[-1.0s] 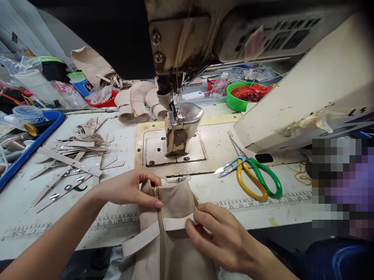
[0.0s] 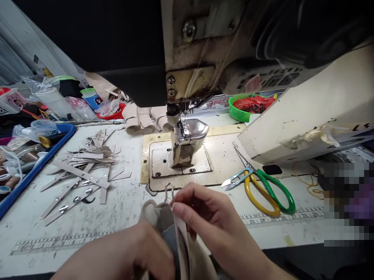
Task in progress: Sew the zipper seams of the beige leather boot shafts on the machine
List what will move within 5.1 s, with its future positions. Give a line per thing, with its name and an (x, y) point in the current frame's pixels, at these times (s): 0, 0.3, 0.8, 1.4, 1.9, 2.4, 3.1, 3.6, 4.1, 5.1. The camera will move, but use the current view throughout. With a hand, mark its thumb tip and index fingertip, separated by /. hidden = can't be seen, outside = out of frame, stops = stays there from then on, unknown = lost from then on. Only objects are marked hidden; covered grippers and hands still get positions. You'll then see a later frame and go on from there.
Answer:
beige leather boot shaft with zipper: (175, 241) (164, 243) (147, 245) (148, 246) (152, 248) (142, 243) (162, 234) (173, 229) (158, 221) (159, 217)
small blue thread snips: (237, 180) (237, 180) (237, 180) (237, 180) (237, 180) (237, 180) (237, 180) (241, 182) (170, 232) (166, 228)
left hand: outside/(146, 275) (153, 211)/(140, 211) (152, 217)/(145, 214) (137, 203)/(141, 207) (138, 197)/(137, 210) (137, 188)/(145, 204) unknown
right hand: (175, 203)/(176, 209) (212, 194)/(213, 173) (172, 233)/(155, 226) (147, 199)/(134, 199) (139, 202)/(137, 196) (155, 223)/(143, 213) unknown

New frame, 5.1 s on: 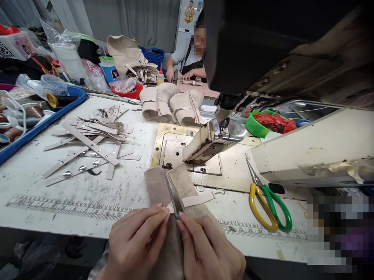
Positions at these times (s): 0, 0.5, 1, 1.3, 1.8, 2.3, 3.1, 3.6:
small blue thread snips: (178, 218) (178, 217) (175, 212) (175, 212) (174, 209) (174, 210) (172, 207) hidden
right hand: (185, 221)/(180, 213) (183, 222)/(182, 212) (180, 216)/(178, 209) (180, 216)/(179, 205) (180, 213)/(178, 207) (180, 214)/(178, 205) (178, 213)/(175, 207) (178, 213)/(176, 204)

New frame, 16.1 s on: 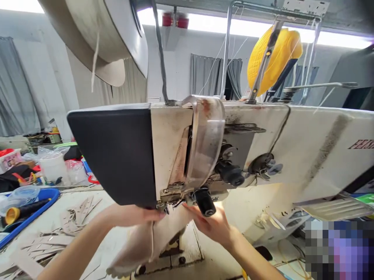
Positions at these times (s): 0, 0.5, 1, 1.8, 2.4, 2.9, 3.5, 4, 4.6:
beige leather boot shaft with zipper: (153, 240) (187, 235) (175, 255) (165, 274) (173, 264) (175, 261) (181, 268) (177, 260) (178, 261)
left hand: (162, 211)/(156, 211) (173, 246)/(176, 246) (154, 247)/(160, 242) (166, 235)/(166, 247) (167, 238)/(169, 236) (162, 238)/(174, 238) (169, 243)/(177, 249) (168, 230)/(175, 227) (169, 233)/(178, 231)
right hand: (189, 207)/(183, 201) (205, 226)/(197, 231) (214, 229)/(204, 224) (180, 261)/(176, 257) (180, 243)/(176, 236) (179, 236)/(180, 239) (180, 233)/(177, 240) (181, 239)/(181, 225) (181, 231)/(182, 223)

